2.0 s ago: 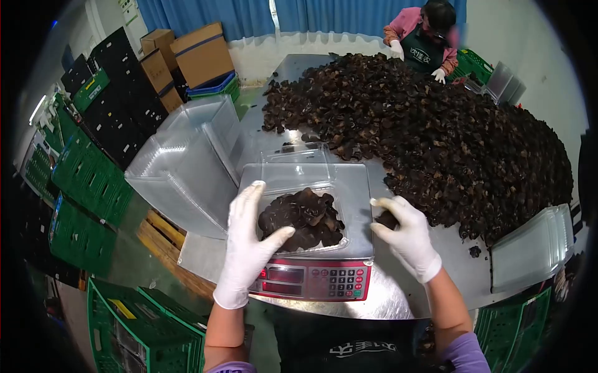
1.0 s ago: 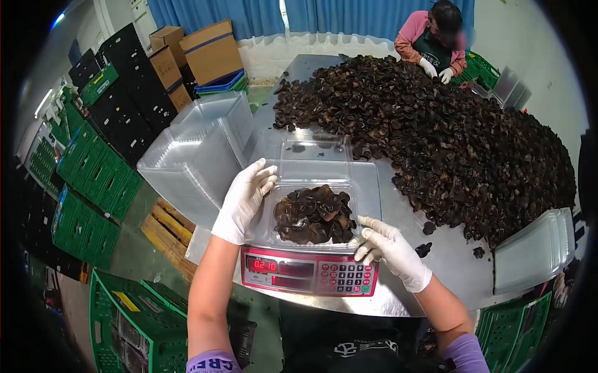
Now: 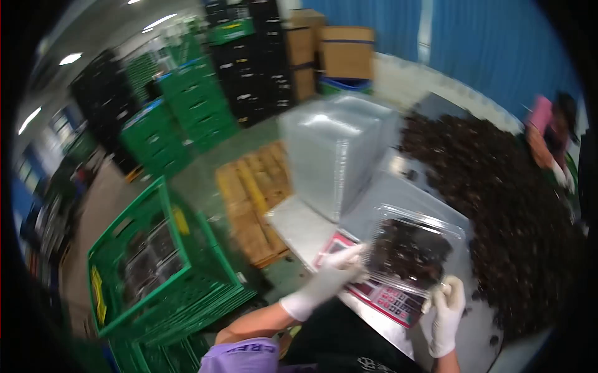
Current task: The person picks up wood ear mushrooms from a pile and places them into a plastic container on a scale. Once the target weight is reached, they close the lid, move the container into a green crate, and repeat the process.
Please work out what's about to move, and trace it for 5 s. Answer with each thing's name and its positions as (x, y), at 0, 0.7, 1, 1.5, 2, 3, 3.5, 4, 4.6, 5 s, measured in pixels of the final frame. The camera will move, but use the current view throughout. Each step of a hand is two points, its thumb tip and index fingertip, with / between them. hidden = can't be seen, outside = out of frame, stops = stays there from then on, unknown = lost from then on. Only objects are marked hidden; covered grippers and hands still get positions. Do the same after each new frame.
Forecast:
clear plastic clamshell container: (411, 252) (133, 289) (146, 291) hidden hidden hidden hidden hidden hidden hidden
left hand: (361, 267)/(366, 244) (111, 301)/(114, 300) (139, 311)/(134, 310) (288, 140)/(311, 117) (274, 103)/(282, 86) (403, 268)/(419, 261) (444, 324)/(463, 303) (442, 335)/(456, 313) (450, 323)/(452, 312) (461, 296)/(472, 283)
right hand: (435, 291)/(440, 282) (359, 299)/(357, 296) (368, 297)/(366, 294) (396, 316)/(394, 308) (462, 319)/(475, 310) (457, 326)/(470, 313) (478, 329)/(496, 321) (476, 305)/(478, 302) (485, 312)/(489, 305) (472, 303)/(471, 301)

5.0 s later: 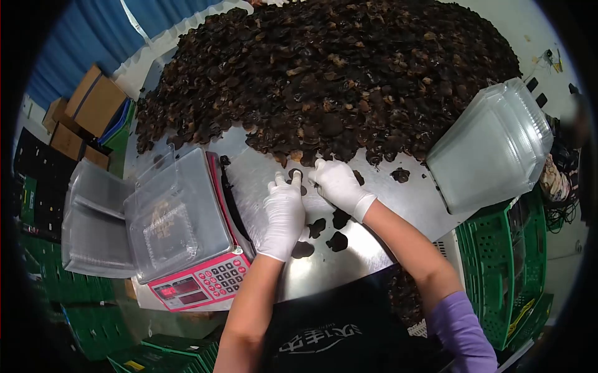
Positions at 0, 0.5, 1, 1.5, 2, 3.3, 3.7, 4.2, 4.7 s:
handful of wood ear mushrooms: (320, 238) (320, 238) (313, 233) (326, 231) (338, 221) (315, 225) stops
small brown wood ear mushroom: hidden (358, 180) (358, 180) (367, 178) (421, 233) hidden hidden hidden hidden
left hand: (294, 197)/(292, 173) (310, 219)/(311, 201) (374, 246)/(372, 232) (347, 237)/(345, 216) (329, 209)/(329, 206) (335, 193)/(329, 185) (387, 180)/(371, 154) (396, 206)/(380, 177) (319, 166)/(314, 161)
right hand: (321, 183)/(317, 183) (421, 248)/(416, 246) (440, 262)/(438, 252) (367, 182)/(364, 174) (415, 244)/(418, 228) (399, 196)/(399, 190) (428, 224)/(433, 208) (396, 186)/(392, 177) (346, 163)/(347, 162)

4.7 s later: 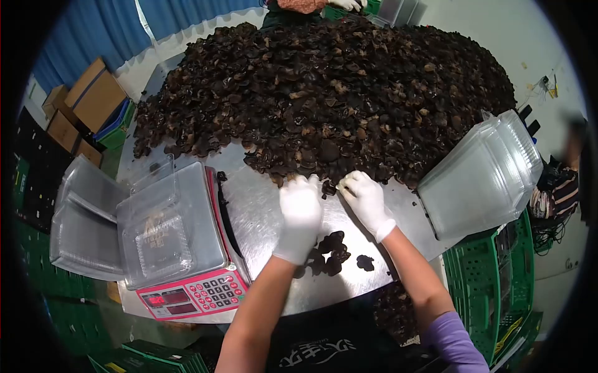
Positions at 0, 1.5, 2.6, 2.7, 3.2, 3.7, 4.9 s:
handful of wood ear mushrooms: (327, 255) (327, 255) (327, 255) (327, 255) (327, 255) (320, 246) (320, 234)
left hand: (315, 190)/(311, 185) (386, 282)/(386, 276) (276, 244)/(274, 224) (282, 241)/(277, 224) (293, 223)/(283, 198) (309, 272)/(290, 224) (306, 285)/(292, 216)
right hand: (342, 189)/(342, 188) (320, 206)/(312, 191) (325, 206)/(325, 202) (316, 204)/(316, 195) (408, 266)/(406, 259) (341, 290)/(353, 239) (345, 261)/(338, 203)

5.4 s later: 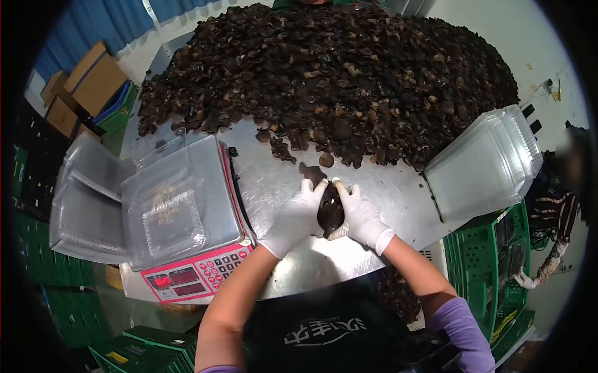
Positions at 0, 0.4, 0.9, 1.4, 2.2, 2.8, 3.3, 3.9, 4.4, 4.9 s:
handful of wood ear mushrooms: (330, 209) (333, 205) (149, 222) (167, 222) stops
large wood ear mushroom: hidden hidden hidden hidden hidden hidden (336, 217) (339, 217) (352, 214) (385, 203)
left hand: (319, 234)/(321, 180) (327, 215)/(325, 196) (155, 234)/(140, 210) (152, 253)/(131, 217) (342, 328)/(356, 309) (238, 307)/(233, 301) (131, 229)/(122, 215) (302, 273)/(301, 250) (299, 230)/(291, 206) (309, 225)/(312, 203)
right hand: (331, 237)/(337, 182) (332, 222)/(329, 194) (170, 226)/(151, 197) (326, 127)/(332, 101) (356, 167)/(348, 145) (365, 177)/(359, 158) (337, 235)/(330, 225) (363, 235)/(366, 220) (359, 211)/(356, 205) (381, 202)/(375, 190)

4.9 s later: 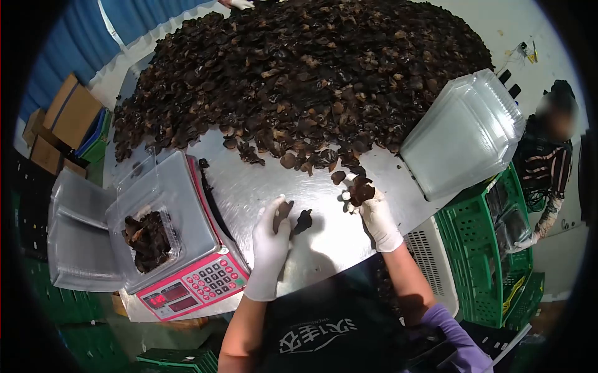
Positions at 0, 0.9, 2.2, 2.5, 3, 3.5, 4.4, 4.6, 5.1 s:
large wood ear mushroom: (360, 191) (295, 217) hidden hidden hidden hidden hidden hidden hidden
small bunch of wood ear mushrooms: hidden hidden (231, 159) (274, 192) (282, 212) (300, 217) (158, 250) (121, 244) (113, 240)
left hand: (284, 225)/(284, 202) (273, 209)/(298, 200) (124, 278)/(106, 261) (198, 298)/(185, 282) (287, 279)/(276, 264) (292, 213)/(289, 202) (166, 248)/(153, 239) (130, 245)/(112, 235) (120, 267)/(96, 252)
right hand: (356, 191)/(348, 179) (349, 171)/(349, 157) (230, 146)/(226, 121) (288, 200)/(281, 192) (329, 207)/(325, 200) (308, 193)/(307, 186) (408, 245)/(408, 238) (297, 240)/(297, 222) (149, 240)/(128, 210)

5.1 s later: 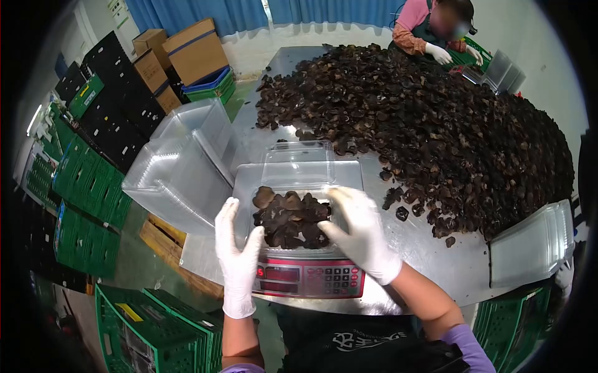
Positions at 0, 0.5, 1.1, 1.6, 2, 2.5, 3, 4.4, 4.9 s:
ragged brown wood ear mushroom: hidden hidden hidden (389, 198) (402, 204) (440, 328) hidden hidden hidden
round brown wood ear mushroom: hidden hidden hidden hidden hidden hidden hidden (356, 192) (283, 211)
left hand: (259, 231)/(237, 202) (242, 173)/(240, 168) (236, 228)/(238, 209) (219, 183)/(234, 163) (226, 172)/(241, 156) (226, 164)/(238, 151) (233, 158)/(241, 150) (243, 160)/(244, 149) (245, 167)/(244, 153)
right hand: (322, 226)/(327, 192) (386, 259)/(386, 238) (364, 237)/(355, 228) (392, 199)/(392, 188) (412, 201)/(406, 196) (447, 331)/(440, 326) (395, 210)/(396, 205) (360, 190)/(348, 197) (281, 226)/(281, 214)

